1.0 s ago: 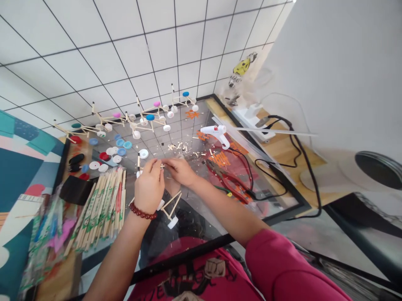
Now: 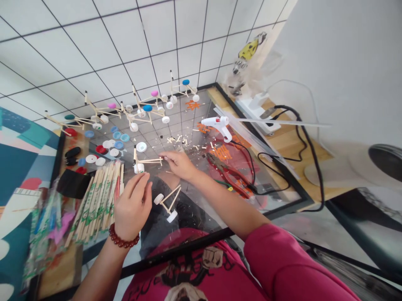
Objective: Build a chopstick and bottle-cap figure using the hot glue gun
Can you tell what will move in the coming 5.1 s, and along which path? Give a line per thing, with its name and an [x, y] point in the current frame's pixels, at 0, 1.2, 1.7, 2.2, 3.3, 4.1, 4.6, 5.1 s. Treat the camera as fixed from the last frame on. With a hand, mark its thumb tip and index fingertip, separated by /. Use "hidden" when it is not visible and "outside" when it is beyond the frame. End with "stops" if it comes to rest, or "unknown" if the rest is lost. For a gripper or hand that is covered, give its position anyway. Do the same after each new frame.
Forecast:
chopstick axle frame with two white cap wheels: [167, 207] [167, 207] [167, 207] [167, 207] [167, 207] [161, 213] [161, 220] [158, 219]
short chopstick piece: [171, 193] [171, 193] [171, 193] [171, 193] [171, 193] [161, 198] hidden hidden
left hand: [149, 185]/[153, 173] [215, 215]/[191, 172] [234, 215]/[198, 171] unknown
right hand: [165, 158]/[156, 158] [192, 158]/[184, 148] [221, 112]/[217, 112] [231, 111]/[221, 116] [181, 183]/[175, 185] [160, 197]/[162, 196] [161, 196]/[163, 196] [162, 199]/[166, 195]

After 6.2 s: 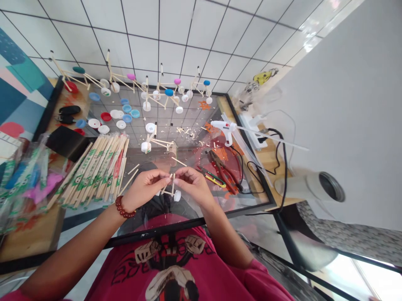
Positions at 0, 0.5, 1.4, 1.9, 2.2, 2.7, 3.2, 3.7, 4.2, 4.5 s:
chopstick axle frame with two white cap wheels: [169, 191] [168, 191] [169, 179] [167, 179] [168, 178] [167, 184] [167, 184] [165, 186] [158, 176] [155, 176]
short chopstick piece: [166, 185] [166, 183] [175, 169] [175, 174] [177, 169] [176, 177] [174, 179] [179, 174] [173, 178] [172, 180]
left hand: [175, 180]/[173, 182] [171, 176]/[171, 179] [175, 186]/[172, 185] [166, 176]/[165, 180] [165, 176]/[165, 177] [169, 181]/[166, 181] [170, 182]/[167, 182] [167, 183]/[166, 185] [158, 182]/[158, 178] [163, 183]/[164, 184]
right hand: [171, 181]/[174, 178] [168, 182]/[170, 181] [180, 172]/[180, 174] [179, 173]/[179, 175] [179, 172]/[179, 175] [174, 176]/[180, 174] [176, 177]/[180, 177] [186, 169]/[188, 167] [181, 176]/[183, 175] [179, 182]/[180, 183]

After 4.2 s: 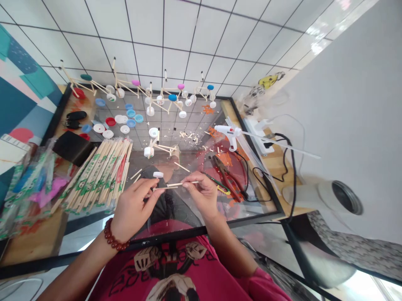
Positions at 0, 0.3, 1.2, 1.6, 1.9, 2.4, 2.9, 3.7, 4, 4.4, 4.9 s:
short chopstick piece: [176, 185] [175, 188] [166, 191] [169, 189] [171, 197] [171, 191] [167, 189] [171, 184] [173, 172] [167, 171] [167, 173]
left hand: [160, 188]/[161, 184] [166, 190]/[167, 190] [155, 189]/[164, 190] [162, 190]/[165, 191] [160, 197]/[166, 204] [153, 198]/[167, 196] [159, 186]/[160, 187] [150, 180]/[157, 181] [143, 167]/[148, 166] [157, 170]/[163, 168] [157, 173]/[164, 171]
right hand: [184, 183]/[185, 182] [181, 190]/[183, 191] [172, 195]/[169, 195] [178, 191]/[174, 192] [179, 194]/[172, 196] [177, 193]/[172, 193] [173, 190]/[171, 189] [176, 186]/[172, 188] [180, 173]/[177, 178] [173, 173]/[171, 175] [174, 174]/[170, 176]

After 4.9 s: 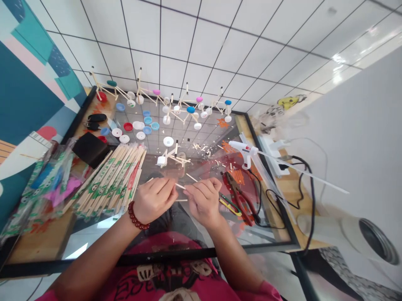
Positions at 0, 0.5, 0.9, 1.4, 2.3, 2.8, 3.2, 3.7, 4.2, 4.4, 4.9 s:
short chopstick piece: [181, 186] [183, 186] [182, 189] [187, 195] [184, 193] [183, 191] [184, 190] [186, 191] [185, 192] stops
left hand: [171, 184]/[177, 184] [167, 181]/[174, 177] [173, 188]/[180, 187] [158, 177]/[163, 178] [179, 192]/[183, 193] [176, 189]/[182, 192] [175, 190]/[180, 191] [176, 191]/[181, 195] [174, 191]/[180, 198] [175, 193]/[175, 200] [166, 184]/[173, 188]
right hand: [187, 188]/[184, 190] [193, 187]/[189, 190] [186, 194]/[183, 195] [197, 196]/[192, 198] [191, 195]/[188, 195] [191, 194]/[188, 195] [194, 193]/[189, 195] [198, 193]/[190, 195] stops

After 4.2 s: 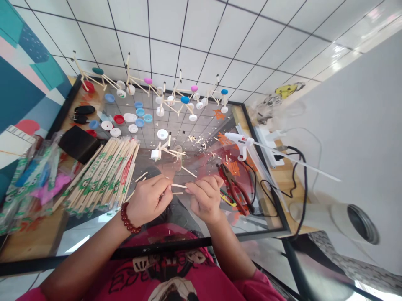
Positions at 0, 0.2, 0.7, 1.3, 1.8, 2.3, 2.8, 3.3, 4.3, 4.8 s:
short chopstick piece: [179, 186] [178, 187] [180, 188] [175, 190] [177, 189] [176, 186] [181, 182] [178, 182] [172, 183] [190, 177]
left hand: [167, 185]/[173, 191] [169, 187]/[169, 194] [159, 178]/[166, 182] [170, 189]/[172, 190] [171, 188]/[172, 190] [174, 185]/[171, 186] [149, 180]/[153, 182] [124, 175]/[124, 172] [160, 202]/[162, 174] [160, 196]/[155, 167]
right hand: [191, 185]/[184, 189] [190, 186]/[183, 190] [192, 187]/[185, 190] [183, 190]/[180, 192] [184, 192]/[180, 195] [183, 190]/[180, 191] [187, 186]/[184, 189] [185, 184]/[184, 187] [179, 183]/[174, 184] [233, 160]/[242, 156]

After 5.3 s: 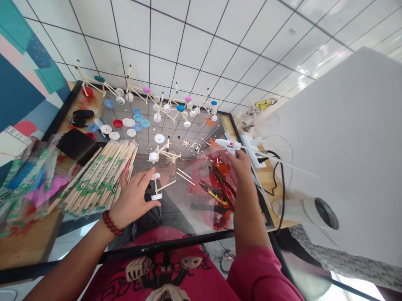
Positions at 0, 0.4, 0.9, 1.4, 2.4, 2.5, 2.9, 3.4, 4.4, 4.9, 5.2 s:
white hot glue gun: [231, 145] [193, 176] [180, 177] [178, 177] [179, 178] [179, 178] [180, 178] [176, 179] [180, 178] [186, 177] [226, 158]
right hand: [225, 151]/[227, 151] [197, 184]/[194, 179] [187, 186]/[184, 181] [186, 185]/[182, 182] [186, 187]/[182, 182] [187, 187]/[182, 182] [187, 186]/[183, 182] [185, 186]/[180, 181] [187, 186]/[183, 180] [189, 186]/[187, 181] [219, 165]/[221, 159]

